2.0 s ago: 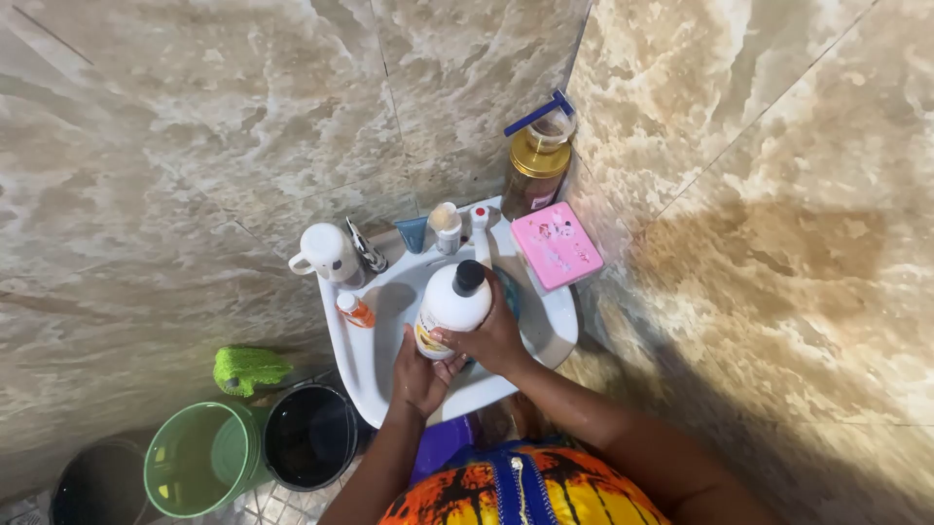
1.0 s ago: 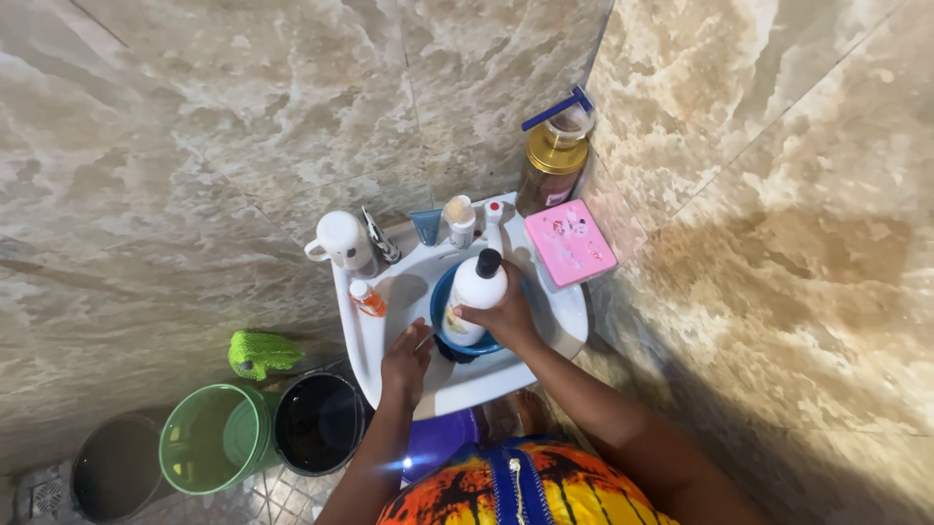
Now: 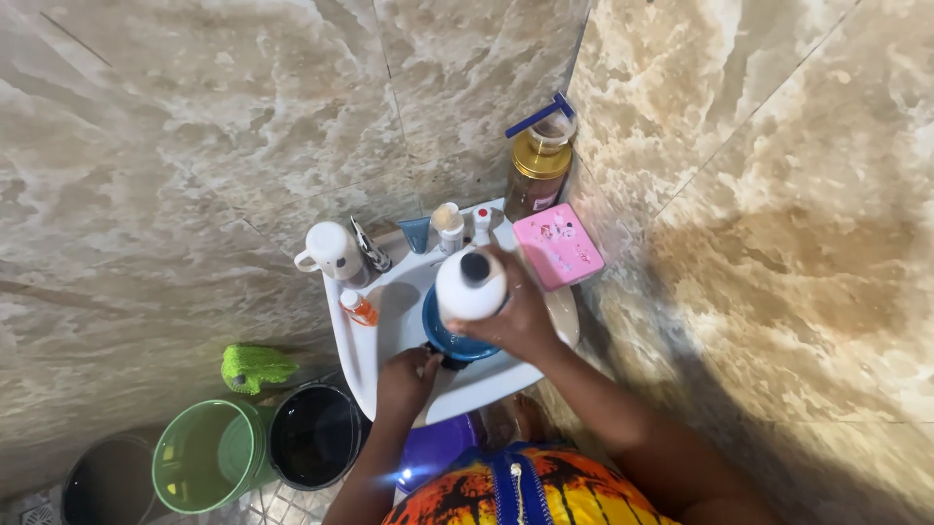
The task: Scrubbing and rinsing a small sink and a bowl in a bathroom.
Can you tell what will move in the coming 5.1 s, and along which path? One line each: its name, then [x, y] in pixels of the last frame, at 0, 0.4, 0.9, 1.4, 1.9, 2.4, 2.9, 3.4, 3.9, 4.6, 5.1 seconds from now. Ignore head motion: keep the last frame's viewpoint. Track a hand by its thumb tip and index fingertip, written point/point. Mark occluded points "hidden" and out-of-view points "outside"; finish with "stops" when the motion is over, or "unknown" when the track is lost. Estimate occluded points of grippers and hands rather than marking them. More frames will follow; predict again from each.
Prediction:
white shampoo bottle with black cap: [470, 289] [550, 202] [569, 196] [579, 190] stops
white pump bottle with beige brush head: [450, 227] [450, 227] [450, 227] [450, 227] [450, 227] [450, 227] [450, 226] [451, 225] [449, 259] [446, 306] [446, 306]
left hand: [438, 357]/[430, 362] [431, 379]/[425, 382] [435, 378]/[428, 385] stops
right hand: [450, 327]/[479, 253] [519, 230]/[584, 170] [539, 212]/[605, 165] [548, 206]/[611, 163] [559, 220]/[599, 195] [453, 249]/[470, 197] [448, 242]/[454, 209] [454, 241]/[456, 206] [416, 225]/[406, 201] [431, 250]/[425, 210] [417, 252]/[419, 227]

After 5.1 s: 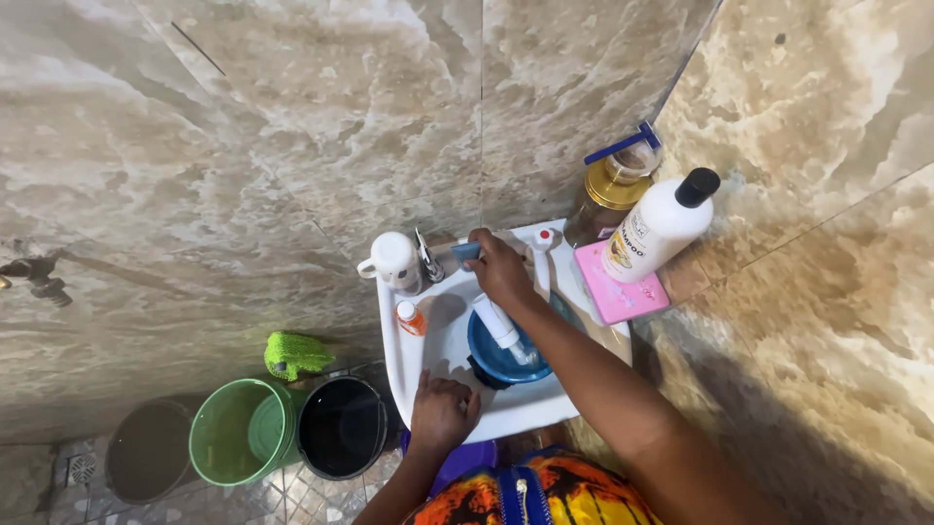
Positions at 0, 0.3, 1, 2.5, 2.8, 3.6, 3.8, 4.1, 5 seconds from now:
white pump bottle with beige brush head: [499, 325] [499, 325] [490, 313] [522, 273] [521, 280] [522, 285] [525, 285] [524, 283] [477, 347]
left hand: [478, 394]/[469, 405] [477, 394]/[468, 407] [479, 393]/[470, 406] [477, 393]/[470, 404] [476, 392]/[470, 405] [477, 395]/[469, 406] [478, 396]/[468, 409] [479, 394]/[471, 404] [501, 357]/[457, 309]
right hand: [466, 264]/[472, 239] [465, 269]/[486, 222] [487, 338]/[502, 295] [496, 265]/[536, 201] [495, 280]/[543, 225] [498, 283]/[546, 236] [501, 279]/[551, 239] [501, 274]/[549, 241] [496, 365]/[480, 322]

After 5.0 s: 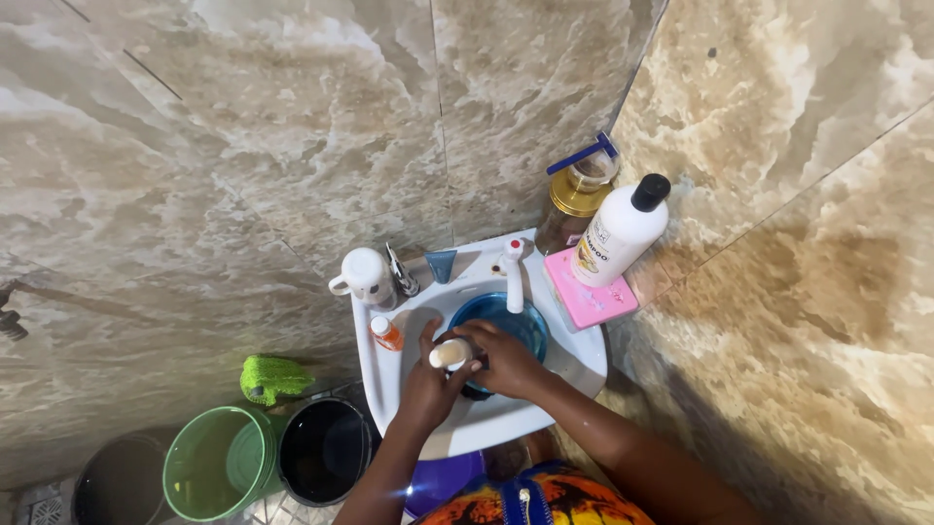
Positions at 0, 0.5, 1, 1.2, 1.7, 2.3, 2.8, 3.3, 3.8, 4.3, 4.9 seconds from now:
white pump bottle with beige brush head: [452, 356] [487, 267] [485, 258] stops
small orange bottle with white cap: [387, 332] [387, 332] [387, 332] [387, 332] [387, 332] [387, 332] [389, 334] [378, 328] [378, 328] [378, 326] [368, 327]
black scrubbing cloth: [474, 394] [474, 394] [474, 394] [474, 394] [474, 394] [474, 394] [474, 394] [474, 394] [456, 381] [434, 390] [410, 399]
left hand: [476, 365]/[433, 319] [456, 409]/[450, 380] [457, 413]/[455, 408] [457, 412]/[454, 410] [458, 413]/[455, 411] [401, 359]/[354, 337] [403, 351]/[366, 317] [397, 331]/[374, 323] [393, 324]/[364, 314] [401, 333]/[345, 321] [366, 379]/[364, 374]
right hand: [473, 373]/[456, 332] [470, 286]/[484, 263] [470, 276]/[484, 250] [470, 274]/[487, 242] [476, 279]/[493, 233] [487, 278]/[506, 229] [524, 300]/[544, 255] [516, 343]/[509, 325] [476, 411]/[460, 404] [467, 401]/[465, 402] [406, 413]/[404, 397]

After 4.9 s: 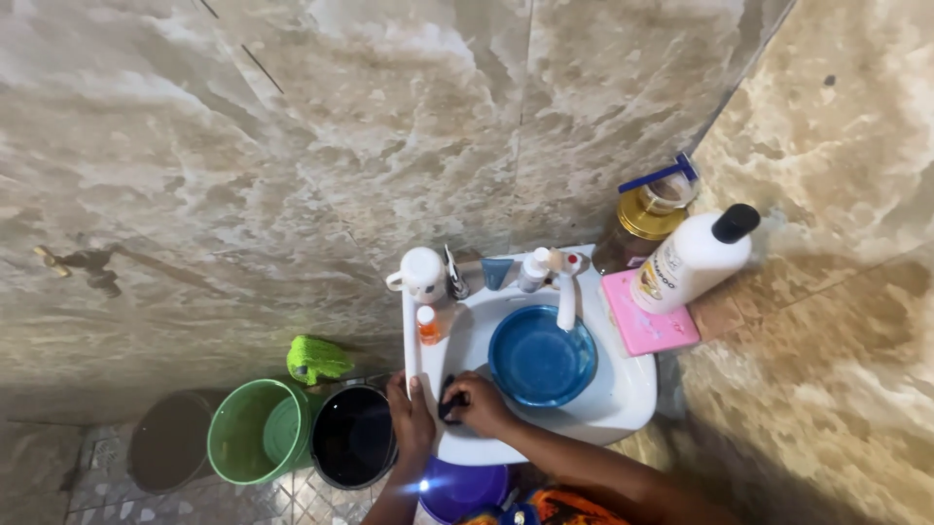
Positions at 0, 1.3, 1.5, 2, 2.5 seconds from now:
black scrubbing cloth: [452, 404] [473, 384] stops
right hand: [447, 417]/[447, 401] [627, 468]/[629, 464] outside unknown

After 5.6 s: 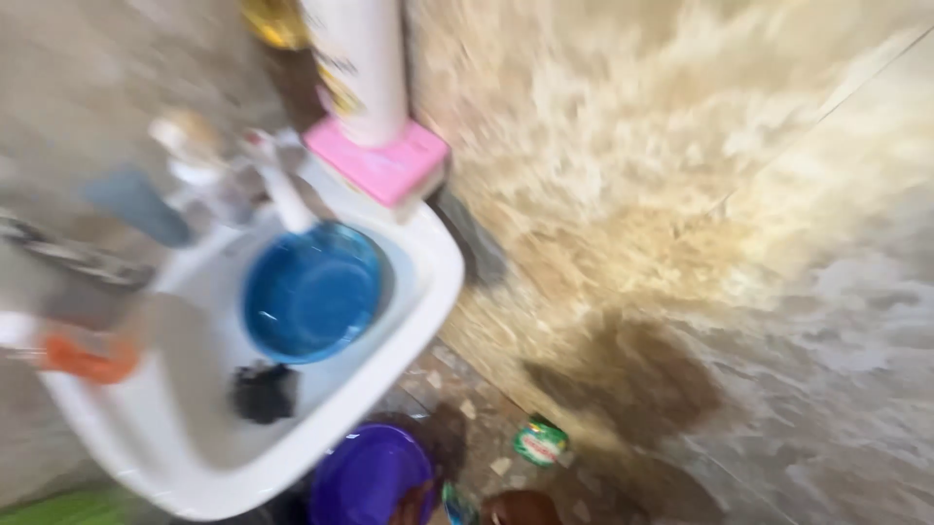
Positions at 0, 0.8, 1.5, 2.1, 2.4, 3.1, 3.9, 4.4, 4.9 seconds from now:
blue and green detergent sachet: [460, 505] [383, 446] [393, 315] [355, 314] [355, 309] [332, 318] [364, 302] [377, 320] [371, 345]
right hand: [491, 497]/[500, 495] outside/[320, 500] [310, 436]/[328, 393] [262, 405]/[288, 357] [262, 404]/[289, 357] [236, 415]/[261, 368] [301, 383]/[303, 366] [316, 410]/[301, 388] [355, 445]/[385, 393]

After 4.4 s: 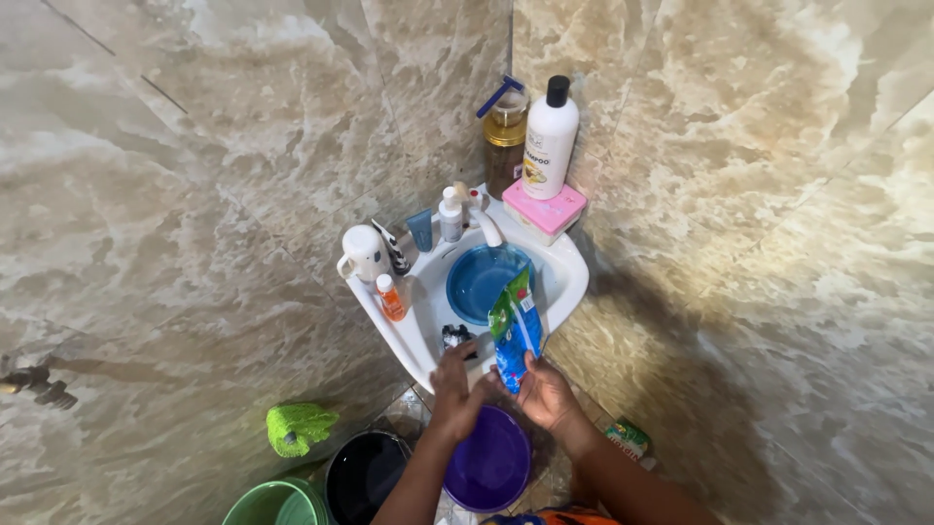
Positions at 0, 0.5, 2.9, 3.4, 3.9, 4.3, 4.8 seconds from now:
black scrubbing cloth: [458, 340] [458, 340] [458, 340] [458, 340] [458, 340] [458, 340] [473, 324]
blue and green detergent sachet: [515, 331] [517, 344] [630, 424] [630, 424] [630, 424] [630, 424] hidden
left hand: [492, 377]/[472, 344] [512, 369]/[504, 356] unknown
right hand: [531, 353]/[510, 344] [538, 387]/[548, 366] [615, 478]/[624, 474] unknown

